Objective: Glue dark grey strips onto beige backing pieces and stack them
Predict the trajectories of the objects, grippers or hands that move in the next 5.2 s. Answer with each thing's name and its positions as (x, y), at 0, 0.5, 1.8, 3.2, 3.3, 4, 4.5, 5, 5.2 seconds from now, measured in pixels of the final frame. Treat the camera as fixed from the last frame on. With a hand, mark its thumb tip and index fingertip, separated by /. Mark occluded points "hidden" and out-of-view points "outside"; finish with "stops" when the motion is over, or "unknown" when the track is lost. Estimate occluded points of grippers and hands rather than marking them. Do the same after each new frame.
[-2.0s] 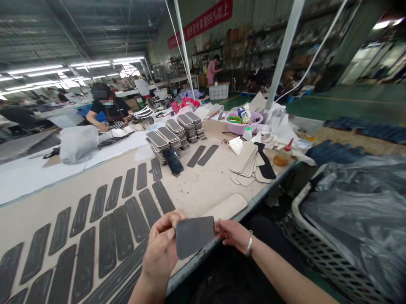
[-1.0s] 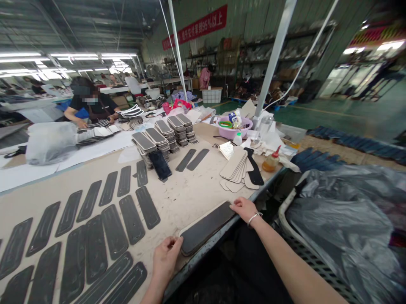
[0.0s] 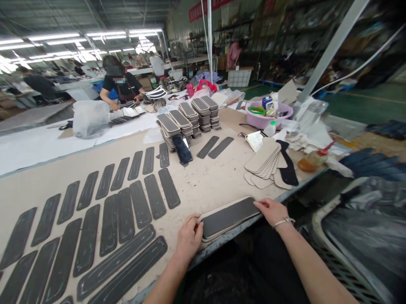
dark grey strip: (229, 217) (227, 217) (228, 215) (227, 216) (227, 216) (227, 217) (227, 218) (225, 220) (221, 224)
beige backing piece: (229, 218) (229, 218) (229, 218) (229, 218) (229, 218) (229, 218) (228, 220) (230, 229) (228, 238)
left hand: (200, 224)/(201, 228) (202, 223)/(201, 226) (203, 238)/(206, 230) (206, 239)/(212, 234) (207, 239)/(212, 234) (199, 232)/(196, 219) (203, 233)/(199, 219) (198, 234)/(192, 224) (196, 246)/(191, 234)
right hand: (255, 203)/(258, 206) (256, 201)/(257, 206) (253, 202)/(257, 204) (255, 200)/(256, 203) (254, 200)/(256, 203) (253, 200)/(257, 203) (250, 206)/(252, 198) (260, 211)/(259, 209) (256, 200)/(252, 195)

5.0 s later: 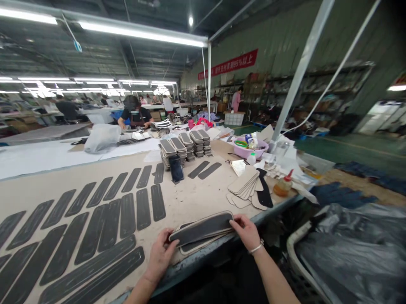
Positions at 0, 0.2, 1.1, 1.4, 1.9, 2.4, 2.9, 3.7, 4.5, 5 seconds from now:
dark grey strip: (202, 229) (196, 228) (201, 257) (205, 259) (211, 261) (218, 238) (215, 230) (205, 229) (208, 230) (206, 210)
beige backing piece: (202, 230) (196, 229) (202, 257) (206, 260) (213, 262) (219, 239) (216, 231) (205, 229) (208, 231) (206, 210)
left hand: (176, 240)/(172, 232) (172, 246)/(170, 238) (202, 242)/(204, 241) (205, 241)/(207, 243) (212, 246)/(214, 246) (212, 265)/(212, 268) (204, 243)/(200, 245) (195, 232)/(191, 235) (189, 228)/(188, 226) (186, 206)/(184, 207)
right hand: (231, 221)/(233, 221) (225, 207)/(224, 205) (205, 216)/(202, 211) (209, 218)/(207, 214) (215, 214)/(211, 216) (231, 204)/(227, 204) (235, 204)/(235, 200) (203, 239)/(205, 218) (227, 220)/(225, 209) (231, 204)/(233, 195)

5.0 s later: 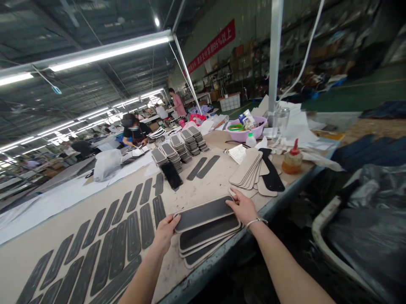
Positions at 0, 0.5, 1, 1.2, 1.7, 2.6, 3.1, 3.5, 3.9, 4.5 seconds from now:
small stack of glued grey and beige pieces: (209, 236) (209, 236) (209, 236) (209, 236) (209, 236) (222, 233) (225, 223) (219, 205) (208, 198) (207, 202)
left hand: (180, 215)/(182, 216) (210, 217)/(208, 205) (198, 218)/(193, 208) (218, 216)/(212, 202) (196, 220)/(192, 208) (212, 261)/(209, 227) (206, 244)/(209, 213) (203, 221)/(207, 198) (200, 210)/(198, 192) (205, 197)/(201, 188)
right hand: (229, 201)/(231, 189) (211, 215)/(210, 203) (211, 217)/(213, 203) (215, 217)/(213, 204) (211, 217)/(213, 202) (236, 206)/(236, 192) (239, 202)/(241, 187) (239, 201)/(241, 186) (239, 200)/(241, 186) (236, 203)/(238, 189)

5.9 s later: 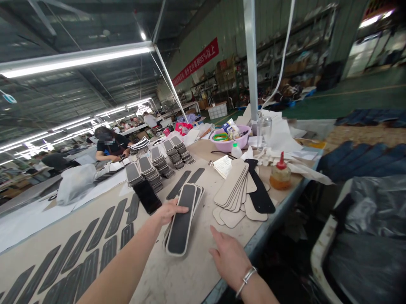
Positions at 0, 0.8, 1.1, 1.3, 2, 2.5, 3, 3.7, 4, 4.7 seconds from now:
small stack of glued grey and beige pieces: (183, 216) (201, 195) stops
dark grey strip: (127, 238) (127, 238) (127, 238) (127, 238) (127, 238) (113, 263) outside (172, 294) (175, 291) (181, 289)
beige backing piece: (229, 182) (228, 184) (213, 197) (187, 258) outside stops
left hand: (189, 212)/(189, 206) (226, 200)/(219, 194) (207, 201)/(206, 202) (177, 255)/(177, 252) (116, 295)/outside (91, 288)/(96, 287) outside outside outside outside
right hand: (215, 250)/(211, 227) (211, 250)/(205, 232) (213, 245)/(207, 235) (211, 251)/(209, 231) outside/(174, 280) (179, 277)/(176, 261) (173, 280)/(172, 280) (204, 271)/(206, 265) (204, 270)/(208, 269) (202, 271)/(208, 265)

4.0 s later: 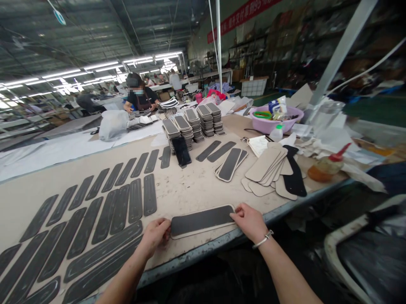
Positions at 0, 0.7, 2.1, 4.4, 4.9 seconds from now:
left hand: (172, 221)/(170, 228) (174, 227)/(171, 227) (173, 239)/(177, 233) unknown

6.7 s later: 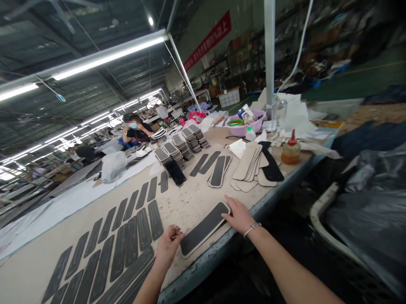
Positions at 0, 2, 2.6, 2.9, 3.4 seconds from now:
dark grey strip: (204, 229) (217, 163) stops
beige backing piece: (205, 230) (217, 164) stops
beige backing piece: (245, 162) (245, 162) (245, 162) (245, 160) (226, 195)
left hand: (183, 234)/(182, 232) (217, 170)/(207, 166) (246, 175)/(237, 169) (243, 174)/(233, 166) (206, 198)/(206, 195)
right hand: (226, 214)/(225, 197) (238, 194)/(235, 185) (243, 190)/(237, 184) (242, 193)/(236, 186) (241, 194)/(236, 186)

